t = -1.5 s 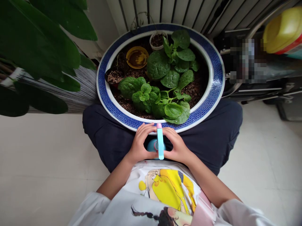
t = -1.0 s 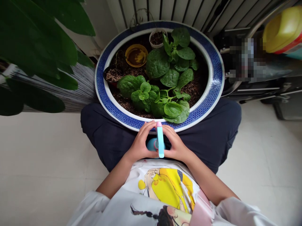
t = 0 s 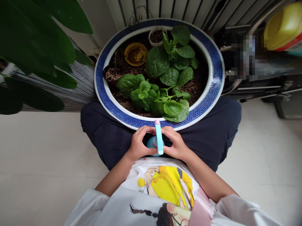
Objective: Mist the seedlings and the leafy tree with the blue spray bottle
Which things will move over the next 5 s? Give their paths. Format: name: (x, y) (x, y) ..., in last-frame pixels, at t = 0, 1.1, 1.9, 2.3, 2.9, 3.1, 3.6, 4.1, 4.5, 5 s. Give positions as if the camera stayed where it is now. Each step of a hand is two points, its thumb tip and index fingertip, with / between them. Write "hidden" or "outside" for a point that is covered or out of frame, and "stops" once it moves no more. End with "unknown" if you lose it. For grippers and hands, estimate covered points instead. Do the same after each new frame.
left hand: (161, 148)/(155, 132) (162, 150)/(156, 125) (162, 155)/(156, 123) (162, 153)/(156, 123) (161, 148)/(156, 128) (162, 148)/(157, 128) (162, 156)/(157, 122) (163, 155)/(158, 124) (162, 151)/(158, 128) (162, 155)/(157, 124)
right hand: (157, 149)/(153, 133) (156, 147)/(154, 128) (156, 149)/(153, 126) (156, 149)/(154, 126) (156, 146)/(153, 132) (156, 145)/(154, 132) (156, 150)/(154, 125) (155, 148)/(154, 126) (155, 147)/(155, 132) (154, 149)/(154, 126)

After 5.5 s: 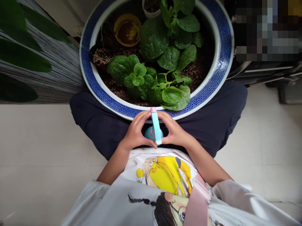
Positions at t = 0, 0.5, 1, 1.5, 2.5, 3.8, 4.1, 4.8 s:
left hand: (159, 147)/(155, 113) (159, 142)/(153, 120) (152, 156)/(142, 106) (154, 158)/(152, 109) (158, 153)/(151, 109) (161, 146)/(152, 108) (161, 148)/(159, 113) (161, 145)/(157, 110)
right hand: (153, 145)/(150, 115) (152, 142)/(151, 123) (149, 143)/(148, 116) (146, 135)/(147, 119) (144, 138)/(148, 117) (148, 131)/(153, 116) (151, 129)/(153, 123) (150, 128)/(153, 118)

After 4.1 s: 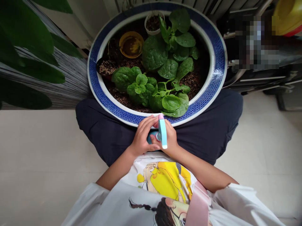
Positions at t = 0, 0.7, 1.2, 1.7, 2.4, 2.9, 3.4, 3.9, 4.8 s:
right hand: (151, 135)/(154, 129) (150, 134)/(153, 124) (150, 135)/(153, 124) (150, 135)/(153, 126) (148, 137)/(151, 120) (151, 136)/(154, 131) (149, 136)/(152, 119) (152, 134)/(156, 131) (152, 134)/(157, 131)

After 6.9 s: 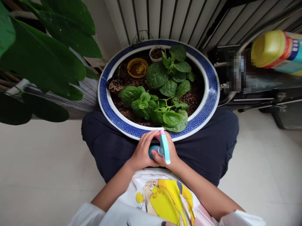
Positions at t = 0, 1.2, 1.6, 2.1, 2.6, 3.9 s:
left hand: (158, 158)/(157, 133) (159, 157)/(157, 133) (160, 157)/(156, 132) (159, 155)/(157, 136) (163, 167)/(151, 128) (158, 166)/(158, 137)
right hand: (152, 151)/(154, 138) (153, 150)/(153, 139) (153, 150)/(152, 137) (155, 149)/(154, 143) (153, 165)/(154, 132) (150, 152)/(155, 141)

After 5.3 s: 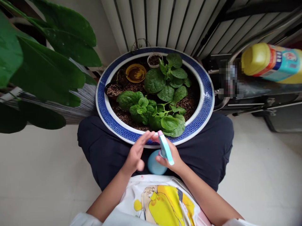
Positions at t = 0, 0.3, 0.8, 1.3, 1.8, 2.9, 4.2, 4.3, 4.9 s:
left hand: (142, 166)/(149, 132) (120, 140)/(143, 124) (162, 177)/(157, 139) (164, 176)/(157, 140) (164, 177)/(155, 136) (163, 174)/(154, 135) stops
right hand: (155, 158)/(154, 139) (156, 161)/(156, 134) (152, 153)/(154, 146) (151, 156)/(154, 147) (150, 160)/(150, 140) stops

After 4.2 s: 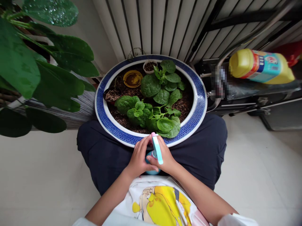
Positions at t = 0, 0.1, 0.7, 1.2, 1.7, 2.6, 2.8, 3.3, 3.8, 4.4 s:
left hand: (159, 172)/(150, 136) (159, 172)/(150, 136) (158, 172)/(150, 136) (159, 171)/(151, 135) (154, 170)/(148, 135) (139, 115)/(138, 117) (139, 117)/(138, 118) (138, 116)/(138, 118) (139, 116)/(140, 118) (137, 114)/(138, 118)
right hand: (146, 157)/(148, 140) (146, 157)/(148, 140) (146, 156)/(148, 139) (148, 156)/(148, 139) (147, 157)/(148, 138) (147, 157)/(149, 138) (147, 157)/(149, 138) (147, 156)/(149, 138) (149, 156)/(149, 142) (158, 148)/(156, 145)

